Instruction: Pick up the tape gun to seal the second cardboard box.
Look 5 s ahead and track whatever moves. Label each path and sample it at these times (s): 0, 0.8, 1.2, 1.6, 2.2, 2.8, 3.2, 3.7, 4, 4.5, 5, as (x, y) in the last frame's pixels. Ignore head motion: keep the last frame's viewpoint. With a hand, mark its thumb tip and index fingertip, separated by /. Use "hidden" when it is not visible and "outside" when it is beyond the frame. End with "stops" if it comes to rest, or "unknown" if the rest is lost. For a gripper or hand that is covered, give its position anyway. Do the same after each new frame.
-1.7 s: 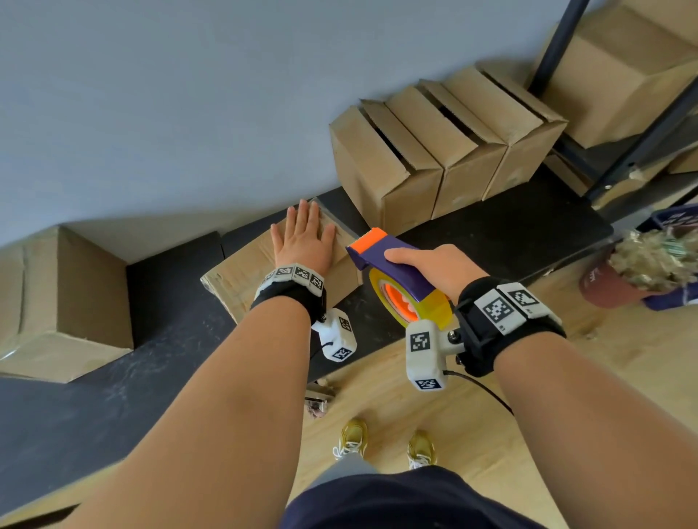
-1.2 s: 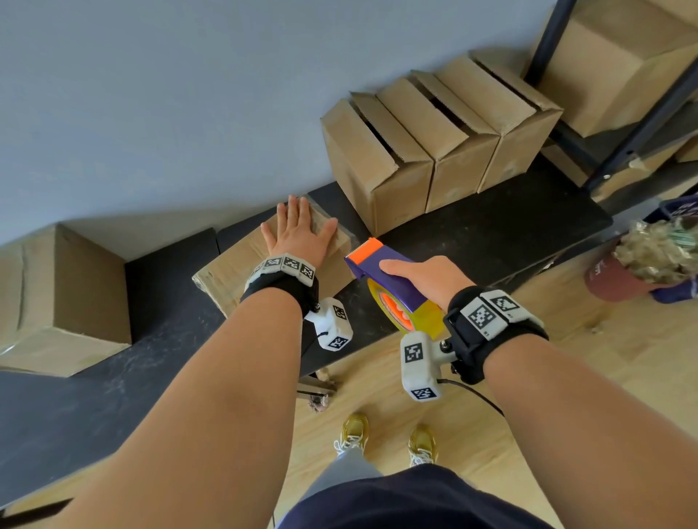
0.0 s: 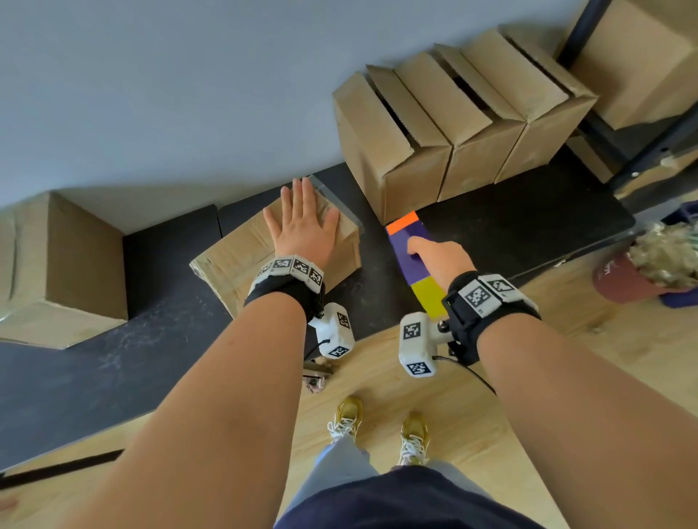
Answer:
purple and orange tape gun: (417, 262) (393, 248) (398, 268) (384, 316) stops
small brown cardboard box: (275, 249) (274, 247) (279, 245) (292, 223) (310, 220) (314, 219) stops
left hand: (333, 208)/(307, 180) (341, 212)/(318, 198) (357, 247)/(327, 200) (328, 264)/(343, 220) (270, 270)/(286, 257) (280, 256)/(285, 242) (289, 264)/(290, 248) (297, 257)/(289, 265) (302, 257)/(293, 261) (315, 253)/(292, 263) (321, 253)/(291, 262)
right hand: (409, 248)/(418, 264) (392, 265)/(401, 248) (414, 234)/(419, 240) (385, 216)/(382, 203) (381, 233)/(350, 219) (363, 238)/(355, 229) (362, 240)/(353, 231) (358, 240)/(355, 232) (358, 238)/(359, 235) (332, 244)/(353, 232) (359, 239)/(357, 235)

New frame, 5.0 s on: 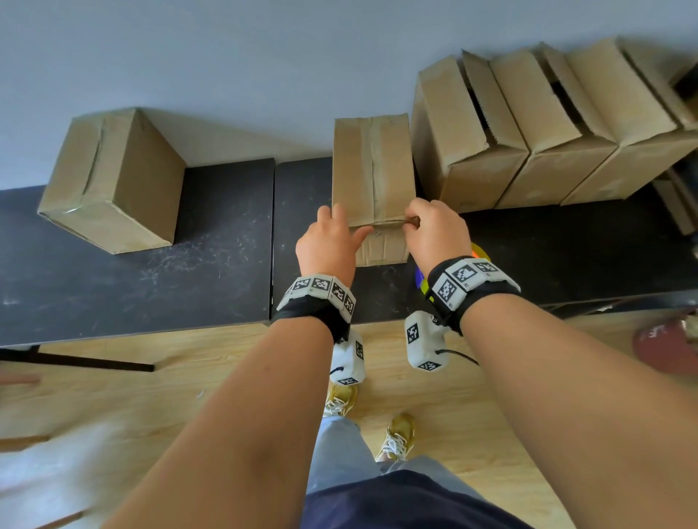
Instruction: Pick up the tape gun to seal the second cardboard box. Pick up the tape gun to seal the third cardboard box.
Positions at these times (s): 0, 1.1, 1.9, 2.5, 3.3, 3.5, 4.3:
purple and orange tape gun: (422, 281) (422, 281) (422, 281) (422, 281) (457, 250) (458, 252) (519, 249)
small brown cardboard box: (373, 188) (228, 184) (193, 177) (176, 175) (161, 178) stops
left hand: (368, 225)/(337, 226) (145, 196)/(145, 198) (87, 192)/(92, 184) (158, 168)/(158, 149) (384, 244)/(387, 228) (369, 262)/(379, 240) (441, 197)/(452, 164)
right hand: (410, 221)/(408, 217) (211, 181)/(223, 176) (150, 187)/(168, 196) (236, 170)/(244, 164) (417, 259)/(438, 256) (409, 263)/(433, 272) (511, 216)/(501, 248)

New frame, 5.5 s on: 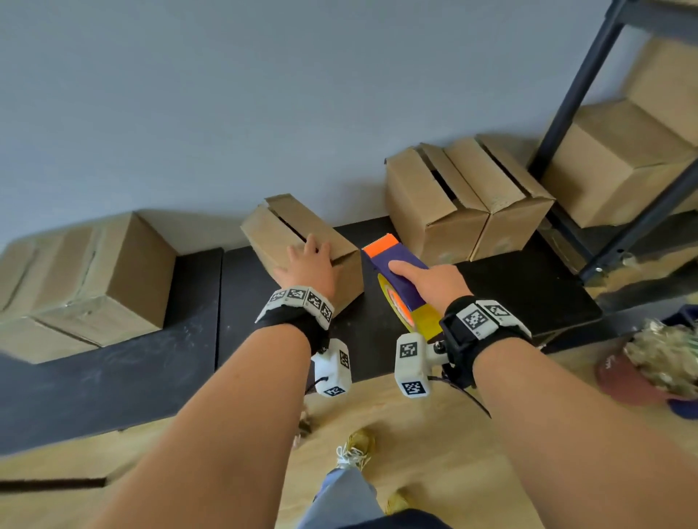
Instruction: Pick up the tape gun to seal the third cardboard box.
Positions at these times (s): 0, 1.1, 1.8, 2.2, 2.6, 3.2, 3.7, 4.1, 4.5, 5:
purple and orange tape gun: (400, 284) (339, 255) (312, 227) (298, 216) (297, 222) (294, 223) (286, 220) (288, 217) (317, 236) (355, 271)
small brown cardboard box: (300, 249) (296, 257) (296, 257) (296, 257) (296, 257) (294, 256) (284, 257) (284, 256) (293, 255) (305, 255)
left hand: (335, 261)/(328, 244) (294, 231)/(300, 236) (235, 171)/(234, 184) (236, 174)/(237, 185) (250, 199)/(251, 205) (262, 224)/(263, 228) (256, 213)/(272, 210) (252, 223)/(276, 203) (256, 225)/(274, 206) (261, 226)/(274, 207)
right hand: (391, 261)/(411, 280) (327, 230)/(338, 253) (292, 193)/(314, 213) (275, 188)/(299, 205) (272, 196)/(298, 210) (272, 198)/(294, 210) (269, 199)/(281, 205) (269, 195)/(285, 204) (293, 209)/(315, 223) (331, 249)/(358, 263)

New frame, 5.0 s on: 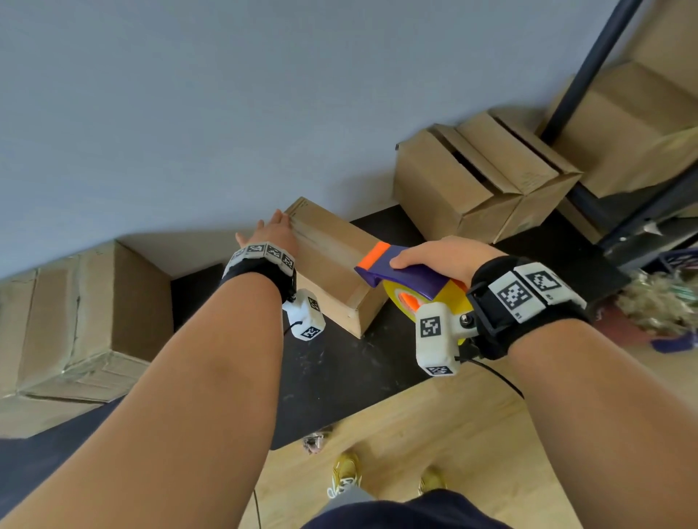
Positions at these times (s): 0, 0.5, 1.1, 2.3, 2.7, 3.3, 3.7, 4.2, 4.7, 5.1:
purple and orange tape gun: (410, 281) (421, 297) (421, 304) (442, 327) (432, 323) (435, 323) (443, 328) (429, 329) (421, 323) (422, 325)
small brown cardboard box: (333, 264) (335, 264) (333, 266) (347, 263) (352, 271) (354, 272) (365, 276) (374, 275) (374, 269) (381, 268)
left hand: (278, 239)/(285, 214) (307, 232)/(286, 214) (330, 250)/(322, 228) (373, 247)/(379, 229) (359, 261)/(353, 232) (373, 296)/(367, 252) (371, 296)/(367, 254) (382, 292)/(367, 252) (386, 278)/(371, 244) (382, 278)/(372, 244)
right hand: (389, 264)/(413, 272) (403, 282)/(424, 289) (407, 288)/(432, 296) (435, 314)/(448, 329) (423, 310)/(440, 325) (426, 311)/(443, 324) (436, 317)/(455, 331) (415, 313)/(437, 328) (407, 307)/(431, 315) (410, 297)/(414, 311)

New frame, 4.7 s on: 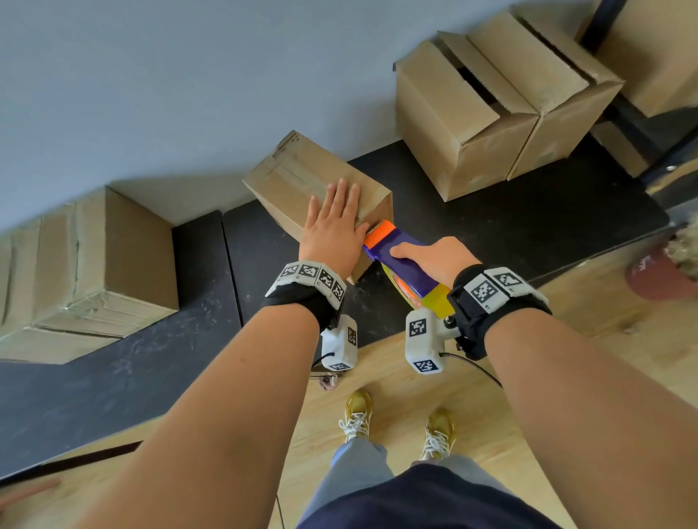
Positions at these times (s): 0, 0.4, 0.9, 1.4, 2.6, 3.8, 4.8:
purple and orange tape gun: (406, 267) (404, 268) (419, 281) (425, 259) (430, 220) (447, 248) (402, 222)
small brown cardboard box: (318, 201) (326, 199) (329, 202) (305, 221) (334, 291) (334, 291) (292, 214)
left hand: (368, 218)/(354, 182) (365, 219)/(354, 182) (362, 218)/(352, 180) (348, 209)/(337, 178) (348, 173)/(370, 200) (323, 169)/(322, 181) (327, 163)/(324, 173)
right hand: (390, 250)/(420, 259) (390, 238)/(398, 255) (406, 260)/(426, 272) (411, 237)/(437, 246) (420, 198)/(436, 219) (437, 219)/(460, 229) (386, 193)/(419, 209)

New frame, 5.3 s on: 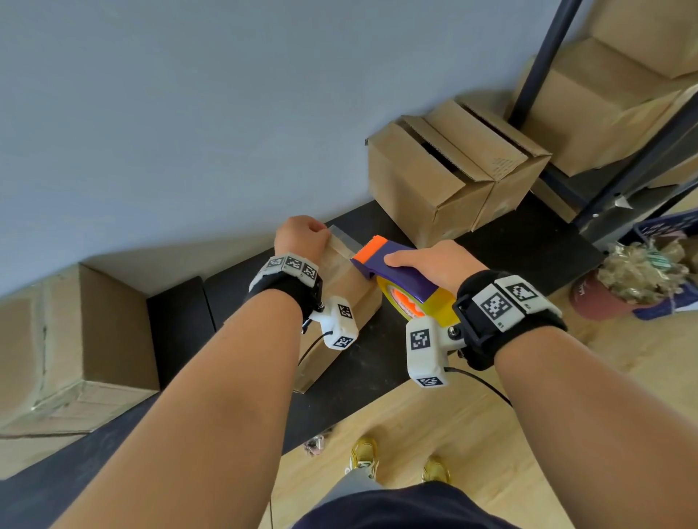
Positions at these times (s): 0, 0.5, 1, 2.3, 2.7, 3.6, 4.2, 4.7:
purple and orange tape gun: (401, 280) (403, 284) (446, 313) (433, 320) (451, 307) (432, 294) (429, 311) (429, 311)
small brown cardboard box: (329, 292) (317, 309) (362, 334) (373, 319) (392, 320) (380, 308) (400, 353) (397, 367)
left hand: (323, 230)/(327, 230) (341, 259)/(329, 231) (357, 250)/(327, 230) (385, 273)/(329, 235) (389, 275)/(330, 236) (392, 277)/(350, 250) (362, 321)/(368, 289) (308, 357)/(314, 318)
right hand: (385, 256)/(412, 266) (386, 262)/(411, 268) (430, 292)/(451, 297) (417, 288)/(421, 302) (437, 285)/(456, 294) (415, 323)/(418, 286) (421, 271)/(405, 249) (403, 294)/(373, 278)

